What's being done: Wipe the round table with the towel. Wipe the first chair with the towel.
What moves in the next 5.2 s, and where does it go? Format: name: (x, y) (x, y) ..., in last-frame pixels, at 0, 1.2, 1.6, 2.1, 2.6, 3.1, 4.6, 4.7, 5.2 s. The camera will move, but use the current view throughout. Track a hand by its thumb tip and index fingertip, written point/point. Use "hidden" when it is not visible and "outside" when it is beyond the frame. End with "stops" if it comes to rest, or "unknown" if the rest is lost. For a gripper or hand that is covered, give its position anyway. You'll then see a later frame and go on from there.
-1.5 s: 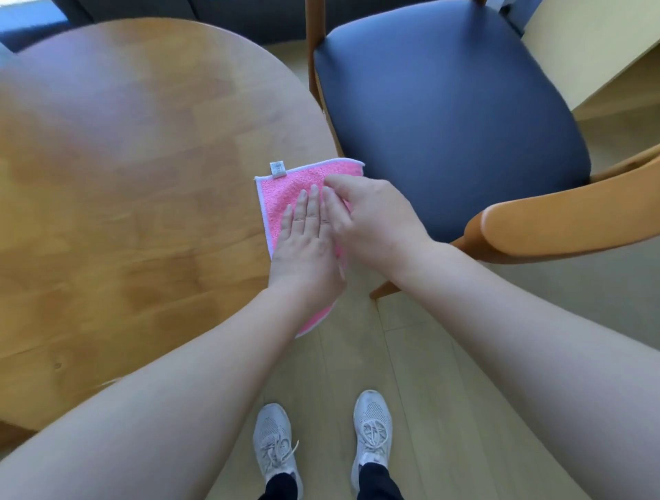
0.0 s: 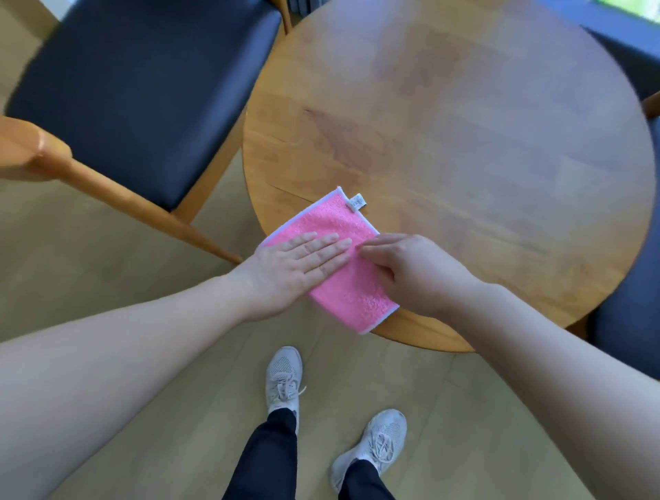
pink towel: (335, 258) (291, 169) (295, 107) (339, 36) outside hidden hidden hidden hidden
left hand: (303, 267)/(346, 247) (310, 169)/(243, 155) (308, 104)/(254, 79) (338, 32)/(310, 5) outside unknown
right hand: (378, 260)/(364, 266) (396, 198)/(391, 196) (371, 144)/(368, 143) (384, 102)/(382, 103) (396, 65)/(391, 61) unknown

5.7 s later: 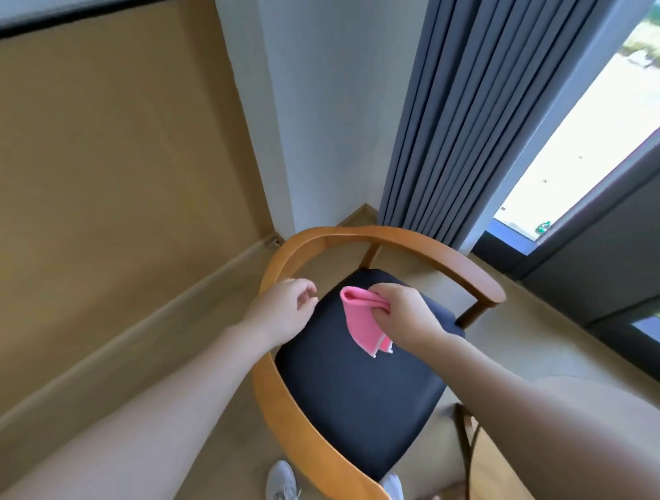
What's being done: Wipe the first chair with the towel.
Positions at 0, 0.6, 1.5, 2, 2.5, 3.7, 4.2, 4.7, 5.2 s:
pink towel: (366, 320) (345, 341) (327, 339) (301, 360) (297, 353) (297, 376) (340, 324) (337, 338) (317, 383)
left hand: (315, 294)/(317, 289) (277, 327)/(281, 315) (277, 337)/(281, 338) (280, 337)/(283, 333) stops
right hand: (381, 305)/(373, 309) (360, 330)/(348, 333) (312, 364)/(317, 332) (302, 376)/(287, 358) (303, 362)/(281, 352) (299, 391)/(281, 382) (352, 334)/(328, 321) (330, 355)/(323, 333) (309, 412)/(303, 382)

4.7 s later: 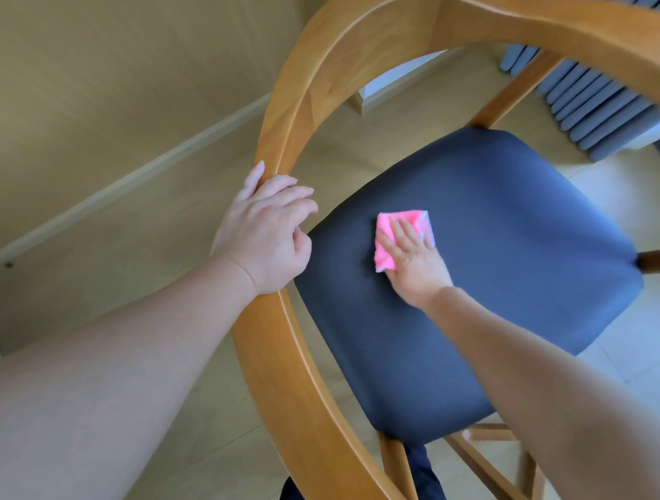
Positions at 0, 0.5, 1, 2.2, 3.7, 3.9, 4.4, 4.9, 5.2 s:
pink towel: (403, 239) (356, 301) (426, 258) (428, 313) (392, 371) (412, 352) (504, 301) (419, 407) (419, 408)
left hand: (297, 225)/(310, 209) (296, 227)/(311, 209) (297, 225)/(311, 205) (327, 360)/(337, 333) (322, 357)/(337, 330) (321, 355)/(337, 329) (323, 355)/(337, 328) (327, 357)/(340, 330) (340, 375)/(350, 346)
right hand: (386, 263)/(381, 226) (335, 341)/(334, 293) (417, 281)/(409, 247) (448, 340)/(424, 314) (371, 399)/(360, 374) (422, 365)/(402, 340) (471, 303)/(477, 276) (399, 451)/(383, 424) (399, 444)/(383, 431)

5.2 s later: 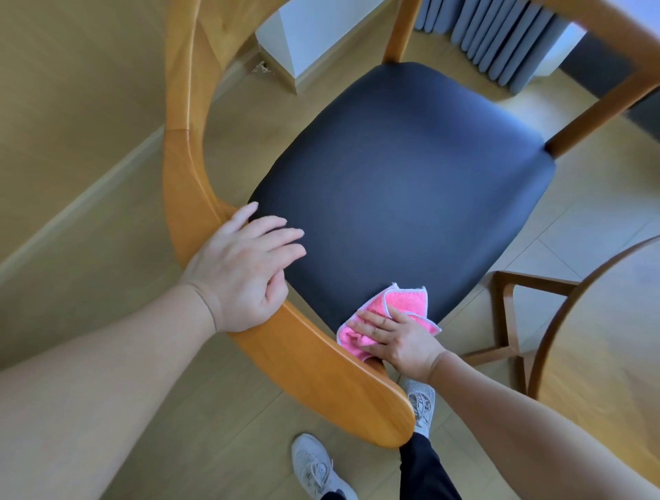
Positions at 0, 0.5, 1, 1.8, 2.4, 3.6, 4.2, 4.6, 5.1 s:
pink towel: (387, 322) (418, 271) (463, 238) (404, 300) (418, 263) (437, 192) (435, 168) (471, 100) (374, 180)
left hand: (281, 268)/(293, 253) (281, 267)/(299, 247) (283, 266)/(300, 245) (284, 268)/(292, 252) (342, 186)/(358, 163) (339, 192)/(364, 174) (315, 186)/(340, 165) (317, 179)/(341, 159) (299, 167)/(321, 148)
right hand: (376, 359)/(358, 350) (409, 277)/(397, 261) (448, 239)/(438, 231) (398, 321)/(378, 302) (409, 270)/(395, 258) (434, 208)/(412, 186) (432, 179)/(413, 164) (462, 95)/(452, 85) (373, 199)/(348, 179)

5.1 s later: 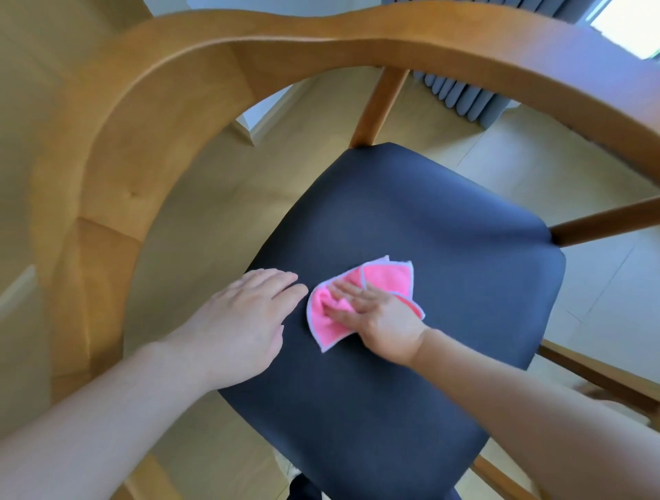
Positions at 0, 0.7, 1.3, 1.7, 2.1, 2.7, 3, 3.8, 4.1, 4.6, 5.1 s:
pink towel: (362, 299) (399, 178) (329, 249) (311, 243) (357, 168) (291, 269) (261, 304) hidden hidden hidden hidden
left hand: (268, 332)/(293, 296) (267, 299)/(288, 265) (265, 308)/(280, 269) (258, 313)/(273, 267) (253, 315)/(267, 264) (235, 325)/(251, 272) (197, 353)/(220, 288) unknown
right hand: (363, 320)/(330, 303) (391, 182)/(370, 163) (324, 268)/(296, 255) (310, 258)/(281, 253) (353, 160)/(336, 154) (270, 284)/(270, 316) (262, 293)/(224, 290) unknown

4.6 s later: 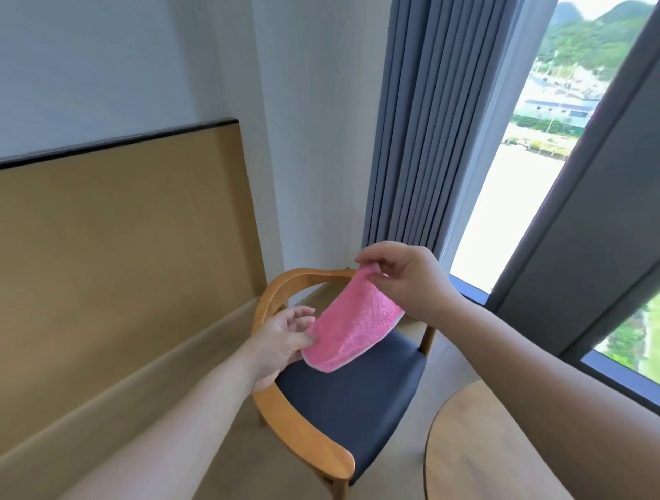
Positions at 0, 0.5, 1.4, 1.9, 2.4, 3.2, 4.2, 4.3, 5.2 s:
pink towel: (353, 324) (325, 424) (311, 459) (320, 460) (272, 418) (303, 451) (255, 342) (257, 331) (265, 316)
left hand: (323, 331)/(318, 311) (289, 430)/(294, 422) (284, 471)/(283, 453) outside/(256, 498) outside/(228, 489) (206, 484)/(217, 456) (174, 377)/(185, 362) (179, 365)/(189, 351) (268, 322)/(255, 316)
right hand: (373, 270)/(355, 260) (371, 397)/(353, 393) (304, 469)/(322, 420) (318, 473)/(333, 432) (271, 425)/(287, 389) (309, 471)/(320, 425) (249, 359)/(271, 324) (250, 347)/(275, 316) (313, 317)/(315, 319)

